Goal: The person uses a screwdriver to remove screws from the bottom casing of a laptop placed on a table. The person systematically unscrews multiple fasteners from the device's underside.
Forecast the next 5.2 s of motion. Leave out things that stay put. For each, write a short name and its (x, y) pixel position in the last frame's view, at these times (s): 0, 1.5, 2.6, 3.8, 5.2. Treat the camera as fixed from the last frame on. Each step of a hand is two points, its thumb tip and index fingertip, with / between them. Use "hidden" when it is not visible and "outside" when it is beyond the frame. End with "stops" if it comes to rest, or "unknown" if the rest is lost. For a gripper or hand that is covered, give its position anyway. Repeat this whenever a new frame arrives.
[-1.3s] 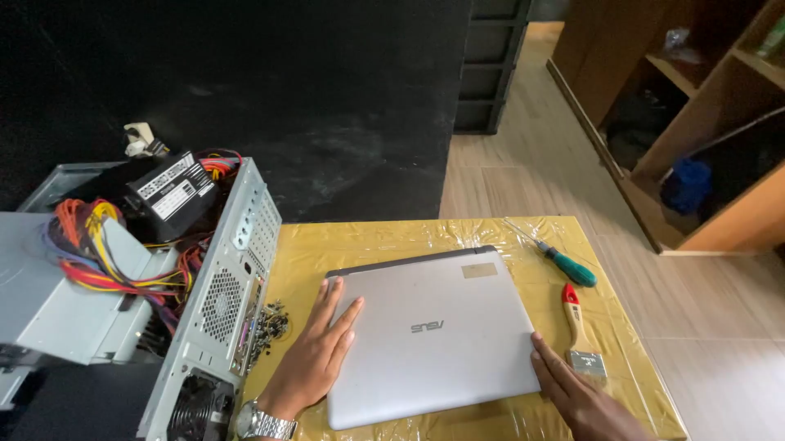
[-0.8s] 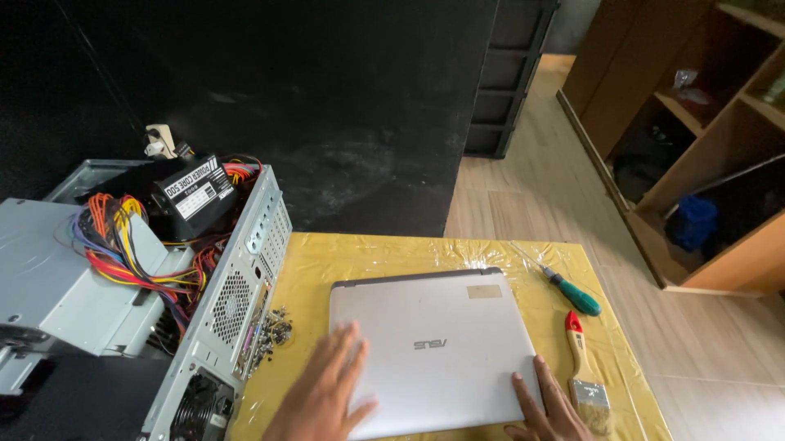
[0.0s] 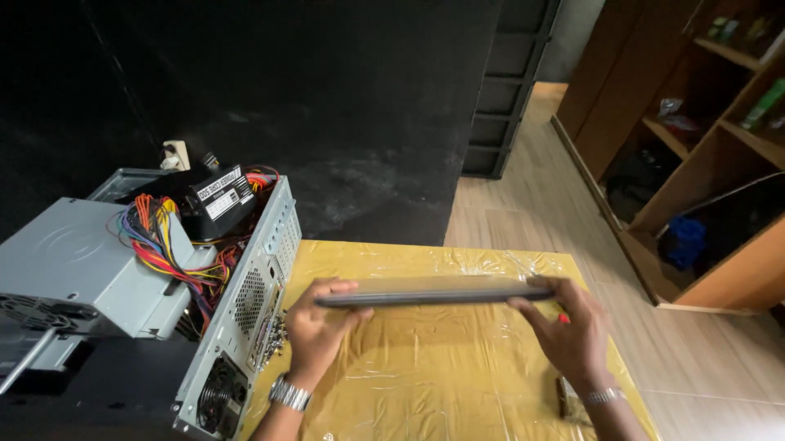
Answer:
ASUS laptop with silver lid and black underside: (434, 294) (420, 333) (422, 334) (424, 324) (412, 307)
green-handled screwdriver: (552, 287) (552, 287) (552, 287) (532, 216) (517, 254)
paintbrush with red-tipped wooden handle: (568, 374) (568, 374) (562, 352) (535, 308) (535, 308)
left hand: (369, 311)/(351, 290) (368, 272)/(335, 284) (434, 289)/(412, 273) (474, 291)/(459, 270) (476, 323)/(445, 261)
right hand: (512, 306)/(538, 288) (468, 270)/(490, 281) (550, 366)/(557, 349) (551, 201)/(577, 173) (522, 243)/(542, 226)

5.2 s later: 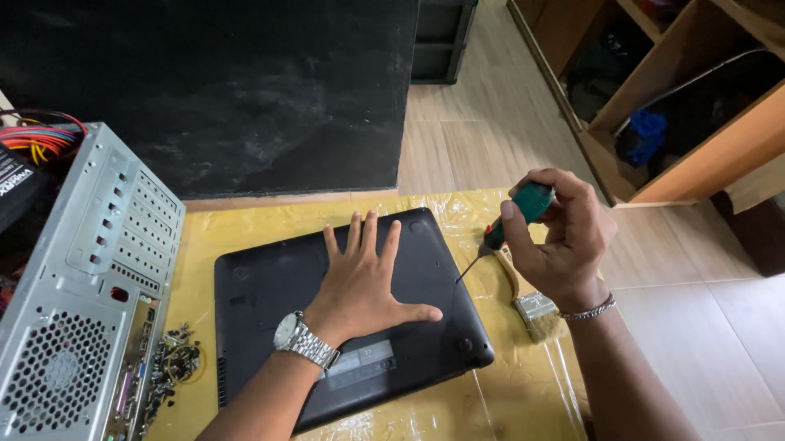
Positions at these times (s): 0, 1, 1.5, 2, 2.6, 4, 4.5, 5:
ASUS laptop with silver lid and black underside: (350, 321) (327, 368) stops
green-handled screwdriver: (503, 229) (481, 234) (483, 241) (502, 254) (512, 261) (498, 265) (489, 273) (491, 282)
left hand: (445, 318)/(394, 227) (439, 305)/(392, 228) (409, 258)/(363, 223) (422, 285)/(381, 238) (517, 284)/(508, 251) (505, 298)/(511, 262) (456, 335)/(464, 264) (389, 360)/(380, 250)
right hand: (508, 204)/(539, 174) (489, 204)/(494, 164) (481, 213)/(491, 162) (511, 230)/(512, 185) (521, 254)/(495, 222) (497, 273)/(492, 223) (486, 262)/(500, 207) (494, 268)/(516, 212)

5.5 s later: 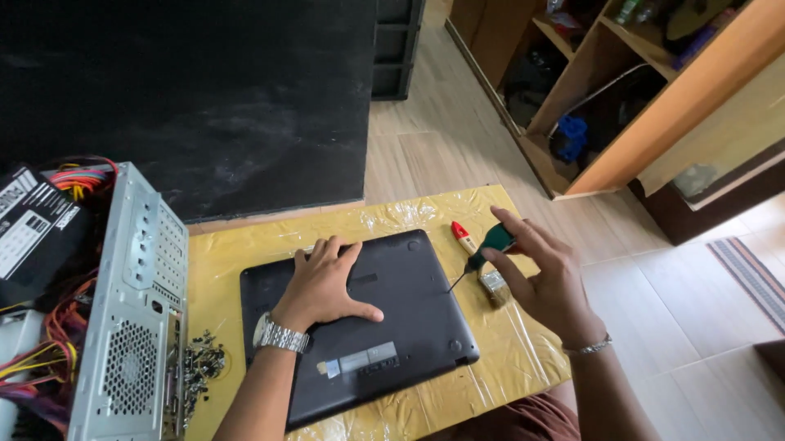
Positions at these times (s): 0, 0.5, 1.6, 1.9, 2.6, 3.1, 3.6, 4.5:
green-handled screwdriver: (481, 256) (505, 276) (524, 346) (521, 349) (521, 350) (535, 352) (539, 351) (540, 356)
left hand: (386, 319)/(357, 246) (394, 334)/(367, 261) (390, 339)/(368, 259) (394, 341)/(369, 260) (459, 361)/(449, 305) (552, 371)/(536, 332) (535, 372)/(539, 346) (427, 401)/(406, 333)
right hand: (486, 253)/(493, 207) (493, 269)/(519, 231) (553, 349)/(552, 296) (556, 345)/(550, 308) (529, 353)/(546, 320) (534, 366)/(565, 323) (523, 357)/(561, 320) (545, 370)/(560, 316)

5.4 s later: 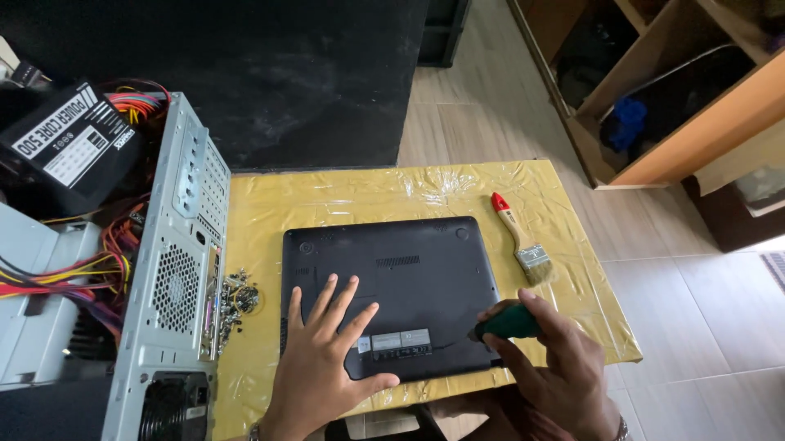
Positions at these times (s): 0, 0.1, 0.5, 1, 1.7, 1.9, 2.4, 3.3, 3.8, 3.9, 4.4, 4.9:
ASUS laptop with silver lid and black underside: (389, 300) (389, 300) (389, 300) (389, 300) (389, 300) (389, 300) (389, 300) (389, 300) (389, 300) (389, 300) (404, 286) (418, 277)
green-handled screwdriver: (491, 328) (491, 326) (482, 325) (474, 324) (478, 336) (484, 338) (474, 323) (471, 314) (423, 232) (416, 230) (412, 202) (431, 202)
left hand: (401, 380)/(377, 307) (401, 379)/(379, 306) (500, 371)/(467, 333) (457, 335)/(467, 316) (475, 344)/(471, 319) (482, 344)/(467, 324) (473, 344)/(460, 314) (449, 339)/(455, 317) (337, 333)/(326, 309) (338, 334)/(325, 310) (414, 365)/(348, 296) (458, 230)/(418, 175)
right hand: (491, 341)/(524, 293) (490, 339)/(520, 290) (486, 332)/(492, 286) (481, 345)/(496, 305) (477, 348)/(487, 305) (464, 349)/(483, 314) (459, 337)/(488, 295) (462, 341)/(490, 285) (419, 246)/(444, 198) (412, 243)/(436, 194) (408, 215)/(420, 169) (431, 191)/(441, 182)

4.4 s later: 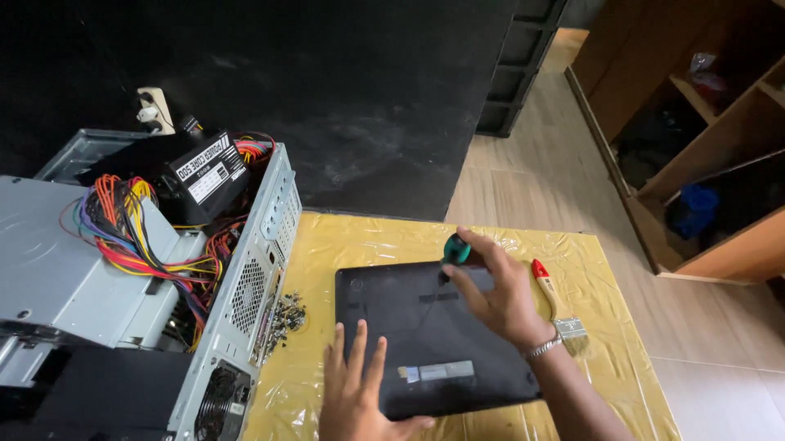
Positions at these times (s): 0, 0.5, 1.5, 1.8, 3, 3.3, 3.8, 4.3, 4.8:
green-handled screwdriver: (451, 260) (468, 262) (457, 245) (460, 248) (459, 247) (463, 244) (455, 245) stops
left hand: (435, 418)/(383, 337) (490, 290)/(459, 237) (458, 261)/(455, 241) (461, 271)/(460, 243) (457, 262)/(461, 251) (462, 270)/(459, 248) (461, 265)/(461, 243) (450, 255)/(459, 243) (459, 264)/(457, 249)
right hand: (447, 271)/(461, 233) (468, 252)/(478, 246) (450, 231)/(458, 214) (457, 242)/(470, 211) (461, 246)/(452, 205) (455, 247)/(459, 207) (450, 243)/(451, 204) stops

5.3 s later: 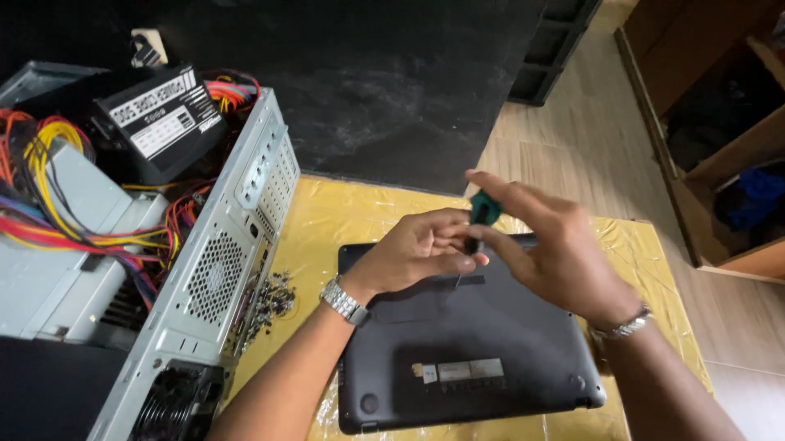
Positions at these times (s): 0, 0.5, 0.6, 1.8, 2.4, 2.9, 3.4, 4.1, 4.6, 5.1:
green-handled screwdriver: (476, 229) (452, 328) (448, 325) (445, 341) (442, 357) (442, 361) (441, 355) (435, 366) (444, 376) (449, 373)
left hand: (474, 265)/(492, 236) (434, 363)/(450, 354) (430, 359)/(446, 352) (433, 365)/(469, 341) (427, 373)/(449, 353) (434, 361)/(443, 344) (435, 363)/(452, 336) (424, 371)/(449, 371) (426, 366)/(499, 346) (429, 377)/(485, 364)
right hand: (476, 237)/(475, 174) (446, 347)/(427, 291) (442, 341)/(424, 294) (438, 356)/(412, 299) (452, 388)/(411, 307) (431, 384)/(392, 313) (423, 380)/(412, 325) (446, 367)/(453, 309) (434, 374)/(452, 339) (440, 374)/(463, 317)

